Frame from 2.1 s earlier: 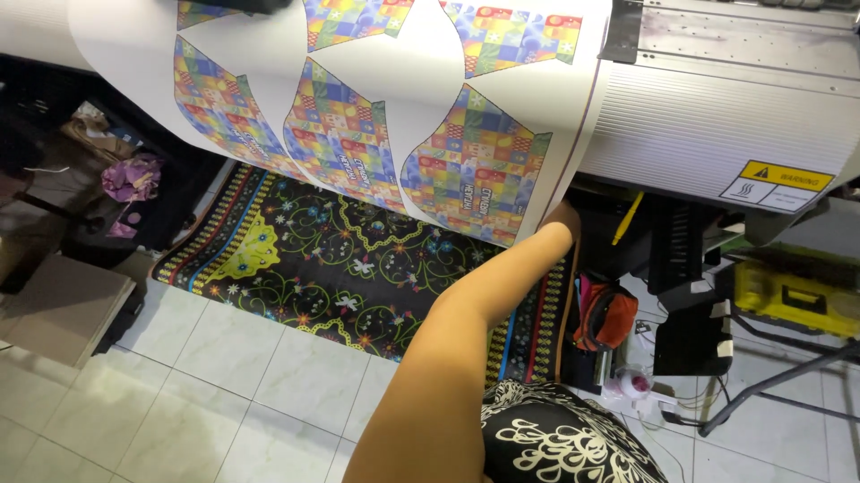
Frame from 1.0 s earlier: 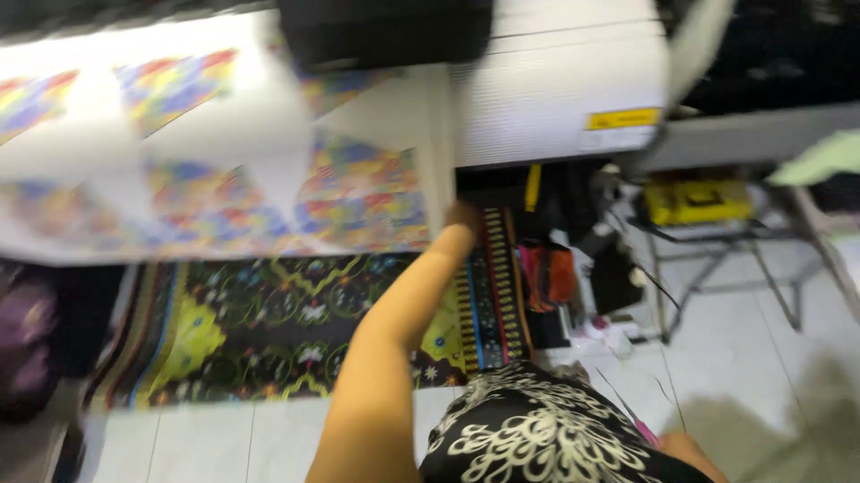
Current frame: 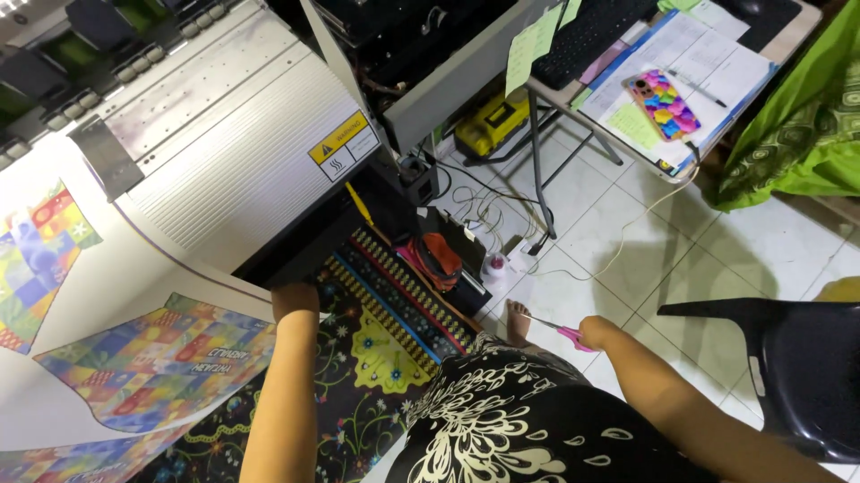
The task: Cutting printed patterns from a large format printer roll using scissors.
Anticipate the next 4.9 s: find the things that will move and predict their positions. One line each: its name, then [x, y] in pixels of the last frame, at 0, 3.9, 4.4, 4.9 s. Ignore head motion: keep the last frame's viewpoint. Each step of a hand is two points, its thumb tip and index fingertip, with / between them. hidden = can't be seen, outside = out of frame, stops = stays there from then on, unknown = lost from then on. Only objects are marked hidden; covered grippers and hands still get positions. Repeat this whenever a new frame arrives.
pink-handled scissors: [564, 331] [549, 318] [565, 335] [576, 317]
right hand: [578, 342]/[581, 342] [565, 328]/[576, 325] [579, 345]/[584, 344] [593, 327]/[597, 329]

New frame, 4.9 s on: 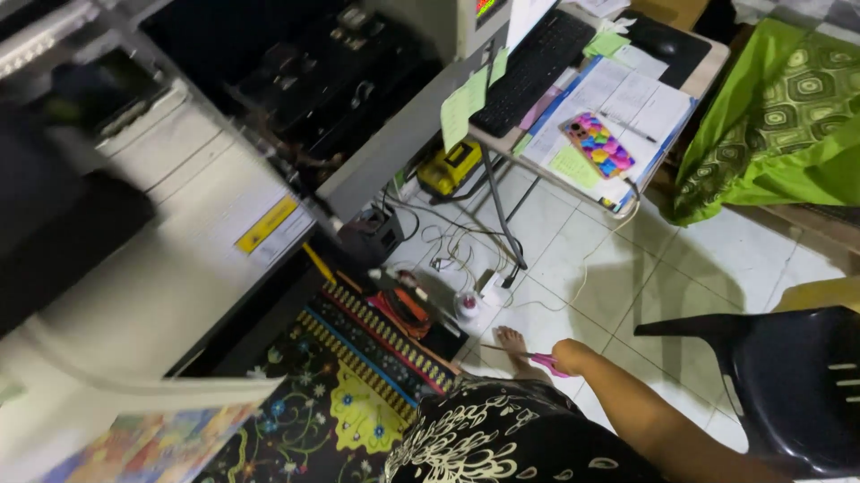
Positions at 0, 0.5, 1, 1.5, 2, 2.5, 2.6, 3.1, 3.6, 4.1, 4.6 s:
pink-handled scissors: [535, 357] [533, 293] [481, 322] [472, 323] [475, 312] [476, 304] [476, 305] [475, 307] hidden hidden hidden
smartphone in colorful case: [597, 145] [597, 145] [590, 148] [618, 144] [671, 148] [667, 146] [665, 144] [657, 142] [599, 140] [593, 142] [609, 146]
left hand: [480, 480]/[525, 439] [526, 307]/[519, 297] [481, 347]/[475, 334] [480, 354]/[464, 340] [475, 343]/[468, 323] [477, 313]/[471, 318] [476, 315]/[470, 319] [475, 313]/[470, 318] [474, 313]/[469, 318] [468, 334]/[462, 335] [475, 366]/[467, 358]
right hand: [552, 366]/[557, 367] [551, 290]/[547, 291] [586, 172]/[608, 138] [623, 152]/[635, 136] [695, 149]/[658, 145] [700, 149]/[655, 145] [698, 148]/[653, 143] [679, 144]/[642, 143] [588, 165]/[606, 143] [581, 174]/[603, 144] [550, 232]/[544, 219]

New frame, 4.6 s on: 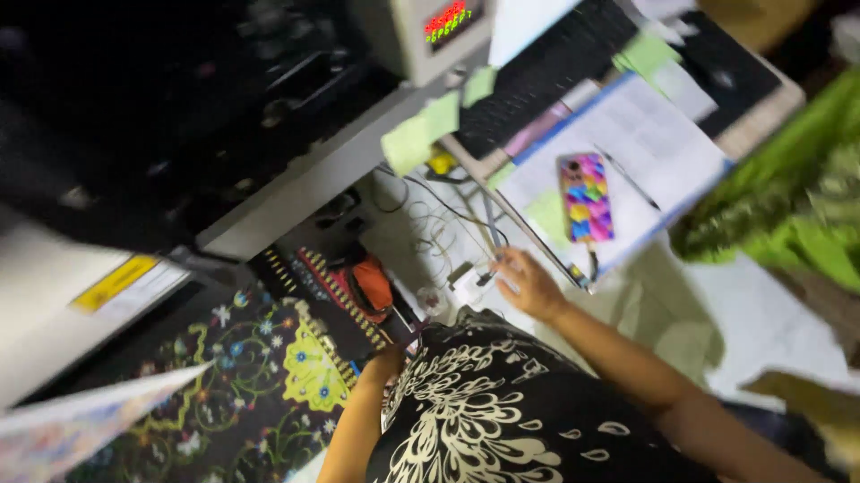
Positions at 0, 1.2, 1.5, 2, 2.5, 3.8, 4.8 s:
pink-handled scissors: hidden [282, 467] [276, 449] [267, 423] [264, 467] [255, 429] [257, 425]
left hand: [401, 374]/[397, 362] outside/[286, 463] [266, 475]/[267, 458] [162, 408]/[168, 398] [156, 360]/[157, 353] [159, 355]/[157, 344] [142, 388]/[148, 368]
right hand: [493, 278]/[487, 264] [289, 464]/[272, 468] [292, 444]/[274, 434] [296, 406]/[284, 395] [293, 447]/[272, 441] [277, 411]/[263, 407] [280, 410]/[266, 402]

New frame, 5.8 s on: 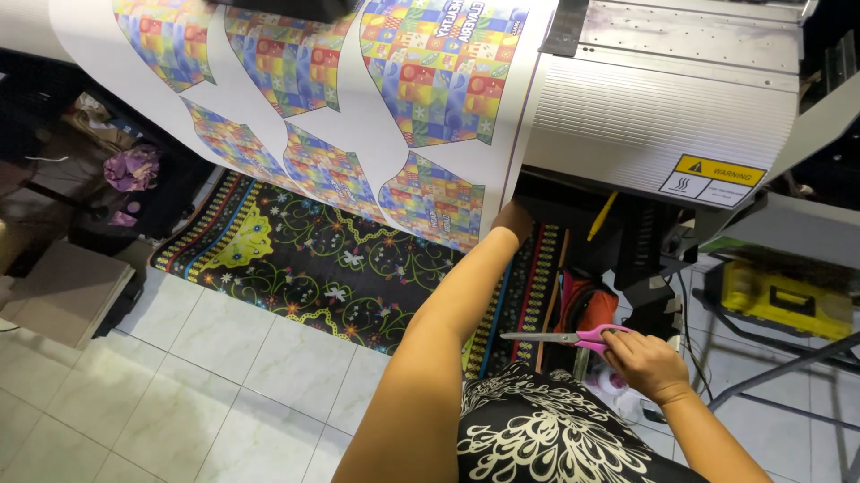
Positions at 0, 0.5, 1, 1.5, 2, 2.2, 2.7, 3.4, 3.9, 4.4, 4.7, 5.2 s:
left hand: [512, 235]/[511, 227] [514, 231]/[518, 224] [510, 235]/[514, 229] [511, 237]/[514, 230] [511, 239]/[508, 237] [511, 241]/[507, 238] [511, 239]/[509, 236] [508, 245]/[502, 245] stops

